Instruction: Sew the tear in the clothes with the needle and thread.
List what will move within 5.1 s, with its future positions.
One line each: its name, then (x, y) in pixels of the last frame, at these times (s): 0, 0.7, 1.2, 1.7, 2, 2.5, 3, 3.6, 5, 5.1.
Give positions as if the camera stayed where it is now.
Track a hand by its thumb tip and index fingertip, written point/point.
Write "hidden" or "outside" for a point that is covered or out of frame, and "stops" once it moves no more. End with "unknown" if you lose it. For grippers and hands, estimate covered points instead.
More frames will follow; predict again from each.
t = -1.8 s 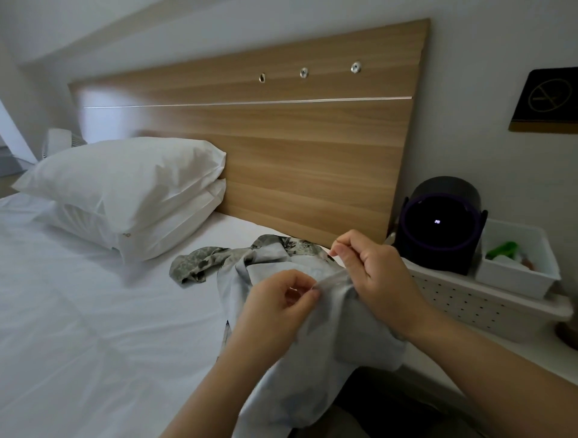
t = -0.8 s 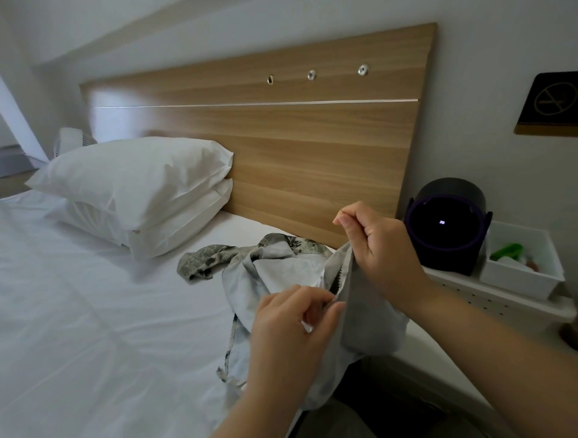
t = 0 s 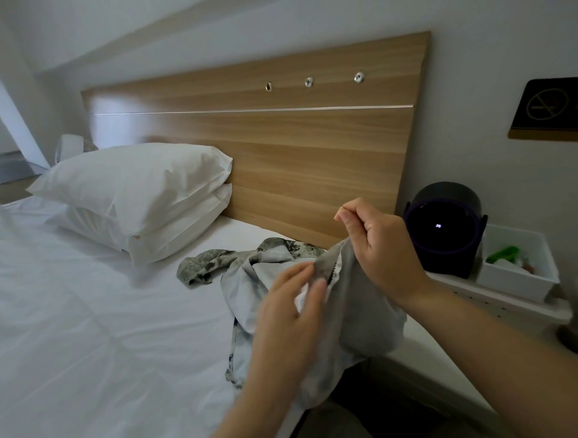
grey patterned garment: (323, 321) (302, 325) (294, 329) (295, 329) (298, 335) (303, 337) (309, 334) (326, 331) (319, 334) (319, 334)
sewing needle with white thread: (336, 216) (339, 201) (315, 219) (310, 229) (316, 232) (322, 224) (328, 237) (338, 232) (340, 279) (340, 281)
left hand: (326, 277)/(322, 258) (238, 288)/(250, 279) (229, 327)/(232, 299) (304, 276)/(314, 295) (312, 309)/(308, 309) (327, 295)/(314, 284) (323, 290)/(327, 292) (324, 278)/(332, 288) (326, 292)/(333, 293) (327, 292)/(333, 294)
right hand: (343, 209)/(340, 217) (347, 194)/(343, 202) (321, 213)/(320, 223) (314, 223)/(312, 233) (323, 228)/(318, 236) (326, 230)/(320, 237) (333, 237)/(325, 240) (343, 229)/(335, 233) (349, 268)/(340, 276) (348, 270)/(340, 277)

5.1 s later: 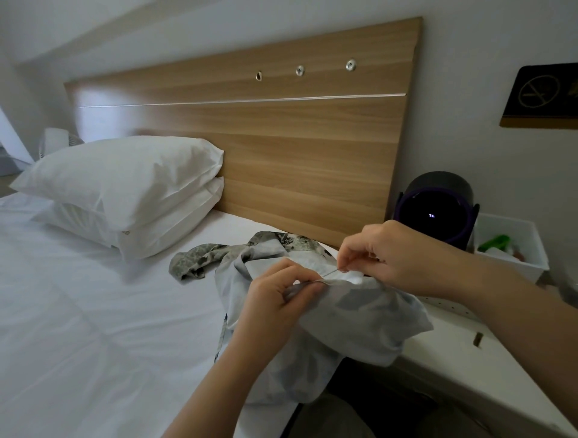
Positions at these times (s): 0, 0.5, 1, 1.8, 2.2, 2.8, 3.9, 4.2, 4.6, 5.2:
grey patterned garment: (312, 325) (313, 325) (313, 325) (308, 319) (306, 321) (296, 320) (303, 316) (302, 318) stops
sewing needle with white thread: (332, 272) (341, 280) (336, 280) (317, 273) (315, 281) (396, 177) (306, 267) (309, 265) (330, 269) (334, 260)
left hand: (320, 284)/(326, 285) (322, 285)/(330, 286) (323, 285)/(332, 286) (315, 272)/(321, 287) (316, 276)/(322, 287) (286, 267)/(289, 275) (304, 271)/(312, 276) (302, 269)/(311, 275) (288, 263)/(296, 273) (283, 262)/(289, 269)
right hand: (340, 261)/(333, 268) (341, 269)/(335, 278) (340, 268)/(331, 277) (325, 258)/(312, 251) (313, 279)/(313, 277) (400, 178)/(393, 180) (305, 266)/(296, 264) (308, 261)/(307, 262) (329, 273)/(333, 275) (331, 266)/(332, 267)

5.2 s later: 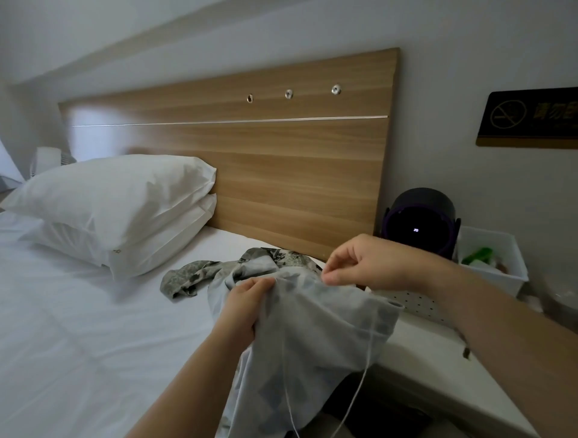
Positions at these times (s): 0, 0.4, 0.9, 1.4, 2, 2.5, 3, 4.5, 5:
sewing needle with white thread: (322, 276) (293, 288) (300, 286) (314, 280) (306, 282) (301, 296) (302, 297) (343, 234) (369, 262)
left hand: (274, 279)/(280, 285) (289, 282)/(294, 291) (285, 283)/(286, 295) (295, 294)/(298, 307) (291, 291)/(295, 297) (290, 292)/(294, 298) (289, 293)/(293, 298) (291, 302)/(287, 307) (271, 275)/(279, 265)
right hand: (319, 282)/(320, 284) (286, 293)/(295, 292) (299, 287)/(298, 286) (311, 283)/(317, 287) (308, 280)/(303, 300) (305, 296)/(302, 317) (306, 294)/(301, 316) (347, 229)/(344, 237) (374, 274)/(376, 273)

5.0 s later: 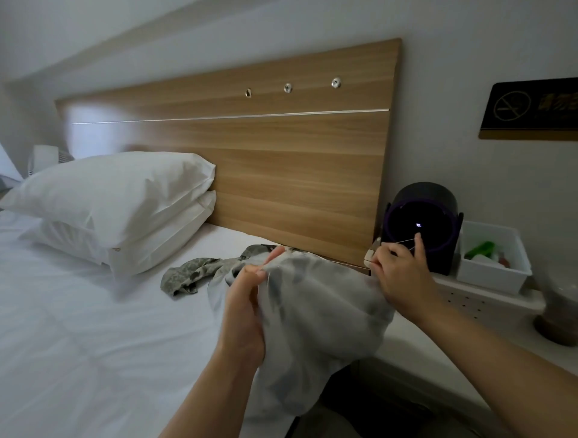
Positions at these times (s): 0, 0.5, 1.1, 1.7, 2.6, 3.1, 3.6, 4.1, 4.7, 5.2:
grey patterned garment: (291, 325) (290, 329) (292, 332) (299, 335) (304, 337) (305, 335) (308, 339) stops
sewing needle with white thread: (371, 257) (394, 256) (285, 263) (319, 257) (337, 259) (340, 262) (336, 294) (339, 298) (342, 302) (325, 301)
left hand: (272, 272)/(280, 262) (251, 268)/(258, 260) (288, 295)/(286, 301) (313, 292)/(309, 301) (313, 303)/(314, 300) (312, 289)/(321, 291) (325, 300)/(326, 305) (322, 300)/(326, 301) (324, 304)/(329, 307) (324, 303)/(328, 309)
right hand: (376, 270)/(378, 268) (405, 264)/(409, 264) (285, 263)/(287, 267) (320, 256)/(326, 262) (344, 260)/(344, 264) (343, 263)/(346, 268) (342, 293)/(341, 298) (341, 298)/(336, 303) (347, 303)/(338, 309) (320, 303)/(319, 303)

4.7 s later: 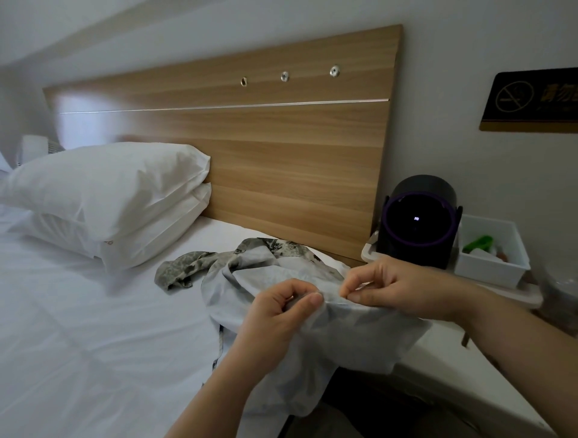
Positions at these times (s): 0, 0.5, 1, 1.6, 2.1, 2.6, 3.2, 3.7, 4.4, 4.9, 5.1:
grey patterned garment: (305, 332) (307, 332) (305, 331) (302, 330) (295, 325) (287, 327) (288, 324) (289, 326) (290, 323) (291, 325) (287, 331)
sewing needle with white thread: (340, 297) (322, 295) (315, 285) (307, 290) (382, 186) (370, 247) (291, 268) (316, 236) (319, 256) (307, 270) (301, 291)
left hand: (321, 299)/(326, 302) (321, 298)/(325, 304) (319, 287)/(319, 296) (310, 289)/(326, 296) (277, 276)/(289, 282) (253, 273)/(260, 266) (270, 271)/(276, 273) (266, 273)/(275, 273) (282, 274)/(283, 290) (294, 281)/(298, 288) (291, 284)/(298, 289)
right hand: (344, 298)/(335, 304) (317, 298)/(316, 298) (319, 290)/(309, 281) (314, 304)/(310, 299) (374, 203)/(366, 203) (366, 254)/(362, 257) (291, 269)/(300, 271) (318, 232)/(321, 236) (312, 261)/(326, 262) (310, 264)/(306, 270) (299, 288)/(298, 295)

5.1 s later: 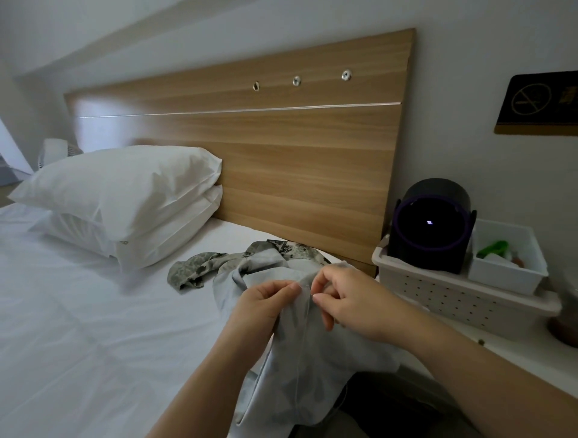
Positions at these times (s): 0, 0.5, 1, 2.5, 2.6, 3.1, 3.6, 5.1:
sewing needle with white thread: (312, 294) (311, 296) (307, 290) (343, 227) (347, 223) (414, 226) (417, 219) (327, 255)
left hand: (302, 287)/(309, 291) (297, 286)/(304, 292) (299, 285)/(310, 286) (305, 288)/(316, 293) (309, 287)/(316, 294) (269, 265)/(277, 258) (271, 272)/(279, 271) (318, 290)/(319, 302)
right hand: (310, 290)/(309, 297) (317, 296)/(314, 302) (311, 291)/(307, 289) (348, 219)/(341, 223) (351, 216)/(344, 223) (419, 221)/(412, 221) (423, 215)/(413, 214) (330, 255)/(330, 259)

